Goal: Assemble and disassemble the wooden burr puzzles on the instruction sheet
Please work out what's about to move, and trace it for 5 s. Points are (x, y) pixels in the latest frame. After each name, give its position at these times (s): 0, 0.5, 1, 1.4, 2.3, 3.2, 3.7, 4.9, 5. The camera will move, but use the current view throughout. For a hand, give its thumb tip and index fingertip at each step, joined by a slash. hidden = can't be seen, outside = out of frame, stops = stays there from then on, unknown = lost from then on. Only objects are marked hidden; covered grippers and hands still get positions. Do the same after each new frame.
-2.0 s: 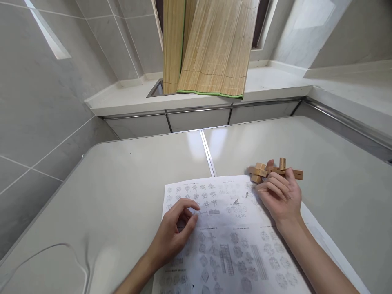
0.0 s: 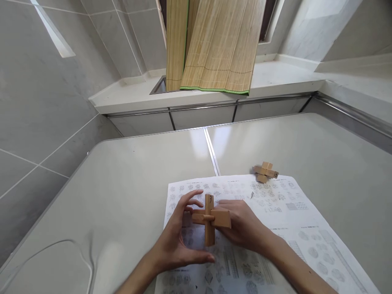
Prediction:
flat wooden piece with narrow notch: (211, 218) (196, 225) (201, 225) (203, 226) (202, 221) (200, 213) (200, 219) (196, 224) (197, 225)
flat wooden piece with closed slot: (209, 220) (202, 223) (200, 214) (200, 213) (200, 214) (200, 221) stops
flat wooden piece with wide notch: (208, 218) (208, 221) (200, 221) (200, 221) (200, 215) (199, 217) (198, 222) (204, 217) (204, 216)
left hand: (216, 265)/(199, 193) (209, 244)/(201, 199) (204, 235)/(202, 203) (212, 242)/(200, 200) (210, 255)/(196, 192) (205, 244)/(195, 195) (200, 239)/(193, 198) (201, 235)/(197, 198) (201, 234)/(198, 198)
right hand: (215, 218)/(223, 229) (215, 218)/(204, 212) (210, 218)/(216, 225) (211, 215)/(215, 223) (212, 215)/(214, 219) (212, 217)/(209, 220) (210, 221)/(210, 221) (220, 199)/(211, 204) (215, 208)/(213, 213)

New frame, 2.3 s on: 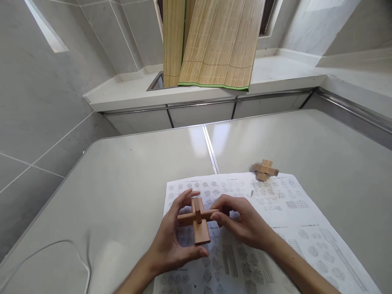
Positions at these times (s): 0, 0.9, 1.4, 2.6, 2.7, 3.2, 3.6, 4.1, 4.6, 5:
flat wooden piece with narrow notch: (200, 222) (198, 213) (198, 220) (194, 226) (195, 226) (197, 230) (196, 227) (197, 230) (179, 200) (174, 192)
flat wooden piece with closed slot: (198, 214) (198, 221) (198, 224) (199, 222) (199, 223) (201, 226) (200, 224) (199, 225) (199, 235) (202, 226)
flat wooden piece with wide notch: (198, 216) (197, 217) (196, 223) (202, 217) (202, 217) (204, 220) (206, 217) (206, 220) (204, 230) (207, 220)
left hand: (208, 257)/(194, 192) (203, 245)/(193, 195) (199, 240)/(191, 199) (200, 236)/(195, 199) (199, 234)/(196, 199) (199, 235)/(198, 201) (198, 232)/(197, 199) (197, 249)/(191, 190) (175, 211)/(175, 183) (183, 201)/(168, 182)
right hand: (210, 215)/(213, 219) (211, 218)/(208, 220) (209, 221)/(208, 222) (218, 199)/(209, 204) (213, 208)/(211, 213) (210, 219)/(228, 229) (212, 215)/(226, 227) (213, 218)/(228, 229) (209, 227)/(229, 235) (213, 217)/(233, 227)

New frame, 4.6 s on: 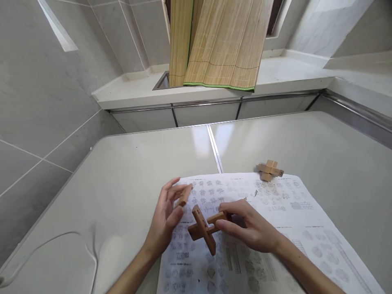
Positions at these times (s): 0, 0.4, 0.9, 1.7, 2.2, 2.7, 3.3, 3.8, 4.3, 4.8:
flat wooden piece with narrow notch: (185, 195) (180, 188) stops
flat wooden piece with closed slot: (204, 229) (207, 221) (207, 219) (209, 225) (196, 224) (193, 221) (193, 219) (191, 217) (188, 218) (186, 229)
flat wooden piece with wide notch: (209, 225) (212, 216) (213, 215) (211, 221) (212, 215) (211, 213) (212, 211) (211, 210) (207, 213) (206, 219)
left hand: (182, 206)/(181, 179) (188, 198)/(173, 179) (188, 198)/(176, 180) (190, 229)/(211, 205) (191, 217)/(202, 213) (189, 213)/(198, 210) (190, 213)/(199, 207) (188, 209)/(196, 204) (187, 209)/(191, 209) (182, 222)/(192, 217)
right hand: (214, 223)/(233, 231) (218, 213)/(237, 224) (218, 212)/(236, 222) (222, 213)/(222, 225) (221, 212)/(225, 222) (219, 212)/(225, 224) (221, 208)/(227, 221) (220, 209)/(230, 224) (215, 214)/(223, 226) (215, 219)/(223, 231)

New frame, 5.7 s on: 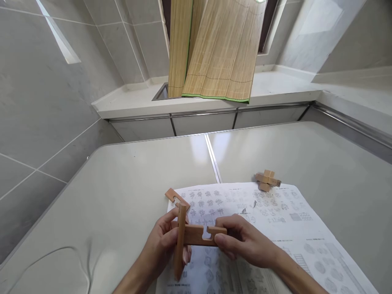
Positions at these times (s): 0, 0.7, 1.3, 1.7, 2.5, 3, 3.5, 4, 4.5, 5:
flat wooden piece with narrow notch: (177, 200) (177, 200) (177, 200) (177, 200) (180, 201) (190, 209) (193, 211) (188, 220) (178, 212) (174, 210)
flat wooden piece with closed slot: (180, 241) (157, 210) (163, 205) (163, 206) (169, 208) hidden hidden hidden (175, 219) (171, 220)
flat wooden piece with wide notch: (205, 235) (213, 213) (214, 202) (211, 203) (209, 203) (207, 205) (202, 208) (195, 217) (182, 204) (178, 200)
left hand: (181, 224)/(183, 227) (161, 201)/(165, 200) (163, 201)/(160, 218) (164, 202)/(158, 222) (178, 207)/(171, 186) (191, 223)/(186, 195) (199, 235)/(196, 200) (198, 233)/(196, 199) (192, 215)/(182, 192) (188, 211)/(179, 191)
right hand: (213, 240)/(228, 252) (220, 217)/(232, 234) (216, 209)/(231, 225) (215, 210)/(228, 226) (216, 210)/(214, 205) (214, 214)/(210, 205) (212, 218)/(206, 209) (210, 221)/(201, 218) (211, 220)/(202, 218) (214, 221)/(206, 224)

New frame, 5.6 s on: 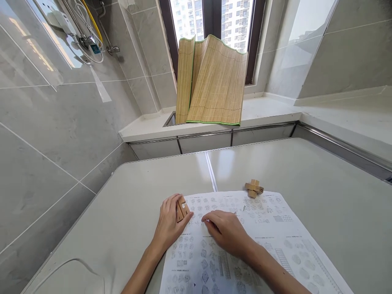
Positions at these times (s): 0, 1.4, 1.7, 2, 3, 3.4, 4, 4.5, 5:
notched wooden burr block: (254, 189) (254, 189) (254, 189) (252, 188) (206, 220) (212, 233) (207, 225) (205, 222) (197, 214)
notched wooden burr block: (254, 189) (254, 189) (254, 189) (252, 188) (204, 216) (208, 229) (202, 221) (200, 217) (200, 230)
notched wooden burr block: (254, 187) (254, 187) (254, 187) (252, 187) (200, 218) (206, 228) (202, 224) (196, 224) (196, 240)
left hand: (190, 212)/(183, 197) (189, 212)/(183, 197) (189, 213)/(184, 198) (193, 216)/(197, 206) (209, 230)/(202, 215) (216, 253)/(208, 222) (213, 236)/(200, 211) (210, 235)/(199, 208) (202, 222)/(193, 203)
right hand: (209, 220)/(203, 224) (209, 221)/(203, 224) (222, 199)/(219, 200) (255, 184)/(261, 183) (209, 216)/(210, 222) (211, 238)/(212, 239) (207, 230)/(209, 230) (207, 227)/(203, 217) (209, 212)/(210, 218)

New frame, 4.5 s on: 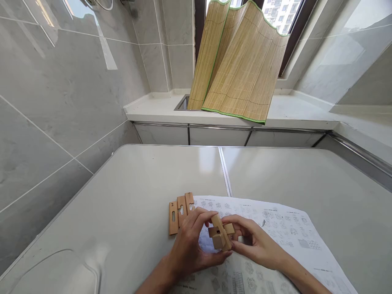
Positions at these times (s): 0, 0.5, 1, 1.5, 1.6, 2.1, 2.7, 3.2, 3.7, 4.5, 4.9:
notched wooden burr block: (221, 232) (213, 221) (221, 226) (225, 230) (227, 229) (228, 221) (226, 222) (221, 259) (207, 255) stops
notched wooden burr block: (222, 231) (224, 250) (224, 250) (224, 250) (224, 250) (224, 250) (221, 251) (214, 264) (200, 258) stops
notched wooden burr block: (219, 241) (223, 266) (223, 266) (223, 266) (223, 266) (223, 266) (224, 262) (207, 264) (190, 260) stops
left hand: (228, 251)/(219, 217) (222, 235)/(210, 208) (222, 244)/(218, 212) (228, 246)/(224, 216) (226, 249)/(223, 215) (231, 280)/(229, 230) (229, 273)/(231, 240) (223, 270)/(234, 238) (175, 190)/(176, 190) (178, 190)/(177, 190) (178, 191)/(177, 191)
right hand: (226, 241)/(219, 225) (228, 222)/(226, 226) (229, 235)/(220, 235) (227, 239)/(224, 236) (229, 230)/(227, 234) (229, 222)/(235, 234) (227, 226)/(235, 236) (227, 258)/(218, 255) (225, 249)/(216, 249) (223, 245)/(215, 247) (223, 244)/(214, 246)

